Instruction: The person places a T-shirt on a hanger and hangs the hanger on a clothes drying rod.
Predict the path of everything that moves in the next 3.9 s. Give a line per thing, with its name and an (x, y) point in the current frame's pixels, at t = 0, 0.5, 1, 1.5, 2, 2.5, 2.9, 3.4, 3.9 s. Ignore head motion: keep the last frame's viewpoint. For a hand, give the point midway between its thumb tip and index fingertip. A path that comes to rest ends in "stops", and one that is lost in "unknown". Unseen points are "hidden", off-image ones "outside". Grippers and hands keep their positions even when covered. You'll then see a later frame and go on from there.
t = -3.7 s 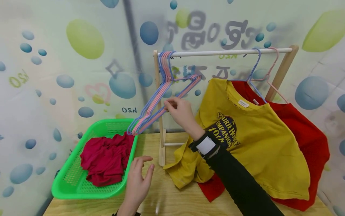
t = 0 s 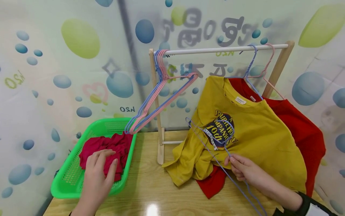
blue wire hanger: (224, 160) (222, 160) (221, 164) (222, 163) (225, 162) (228, 162) (232, 164) (241, 162) (247, 160)
crimson T-shirt: (109, 152) (109, 152) (108, 159) (110, 158) (106, 155) (90, 157) (86, 170) (136, 177) (177, 168)
left hand: (119, 157) (100, 140) (107, 148) (109, 154) (99, 146) (81, 148) (77, 160) (123, 168) (169, 152)
right hand: (232, 161) (232, 163) (237, 170) (238, 170) (240, 170) (243, 169) (249, 172) (258, 171) (264, 167)

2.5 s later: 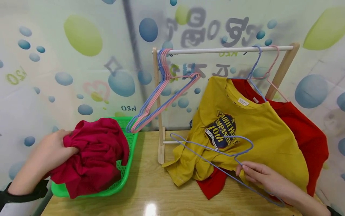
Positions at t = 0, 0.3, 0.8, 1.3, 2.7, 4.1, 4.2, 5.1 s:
blue wire hanger: (230, 163) (234, 166) (243, 164) (249, 162) (245, 164) (249, 169) (249, 170) (242, 173)
crimson T-shirt: (93, 156) (89, 169) (140, 177) (180, 169) (179, 176) (176, 174) stops
left hand: (82, 146) (78, 158) (125, 167) (170, 152) (165, 145) (165, 138) (165, 136) (168, 143)
right hand: (245, 171) (251, 174) (260, 173) (266, 169) (263, 173) (268, 176) (268, 176) (261, 180)

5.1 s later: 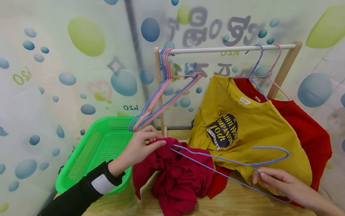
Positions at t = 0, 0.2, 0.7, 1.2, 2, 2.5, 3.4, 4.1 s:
blue wire hanger: (244, 172) (241, 171) (231, 168) (226, 167) (219, 163) (216, 162) (208, 162) (204, 163)
left hand: (170, 142) (171, 144) (176, 152) (176, 156) (179, 162) (179, 161) (180, 163) (182, 163)
right hand: (263, 179) (260, 178) (249, 174) (244, 170) (238, 164) (233, 162) (226, 164) (221, 165)

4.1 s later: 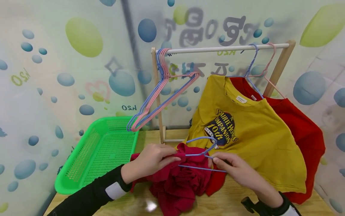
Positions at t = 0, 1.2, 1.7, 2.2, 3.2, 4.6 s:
blue wire hanger: (201, 160) (192, 165) (184, 158) (178, 153) (166, 143) (161, 139)
crimson T-shirt: (177, 178) (176, 179) (174, 178) (173, 175) (171, 170) (179, 164)
right hand: (217, 162) (207, 167) (236, 146) (210, 153) (209, 147) (252, 136)

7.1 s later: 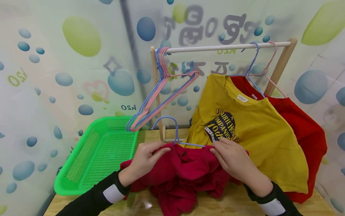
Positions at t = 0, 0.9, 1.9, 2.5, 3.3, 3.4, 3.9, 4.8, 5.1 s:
blue wire hanger: (178, 150) (180, 151) (184, 152) (187, 153) (192, 155) (194, 155) (198, 154) (201, 153) (202, 155)
left hand: (174, 151) (176, 151) (180, 153) (182, 155) (187, 153) (184, 152) (148, 161) unknown
right hand: (215, 151) (210, 152) (207, 152) (204, 152) (206, 154) (208, 153) (212, 152) (215, 152) (217, 154)

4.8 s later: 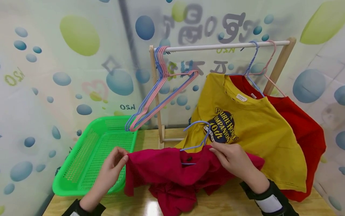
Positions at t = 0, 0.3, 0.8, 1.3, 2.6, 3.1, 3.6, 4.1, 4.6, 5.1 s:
blue wire hanger: (201, 152) (202, 155) (198, 152) (194, 153) (175, 139) (174, 137) (178, 139) (184, 143) (189, 145) (203, 139)
crimson T-shirt: (188, 173) (185, 175) (186, 175) (186, 175) (186, 167) (189, 166) (188, 169) (187, 171) (187, 172) (189, 168)
right hand: (215, 152) (216, 154) (212, 152) (208, 152) (246, 150) (265, 152) (259, 163) (245, 147) (229, 149) (243, 145)

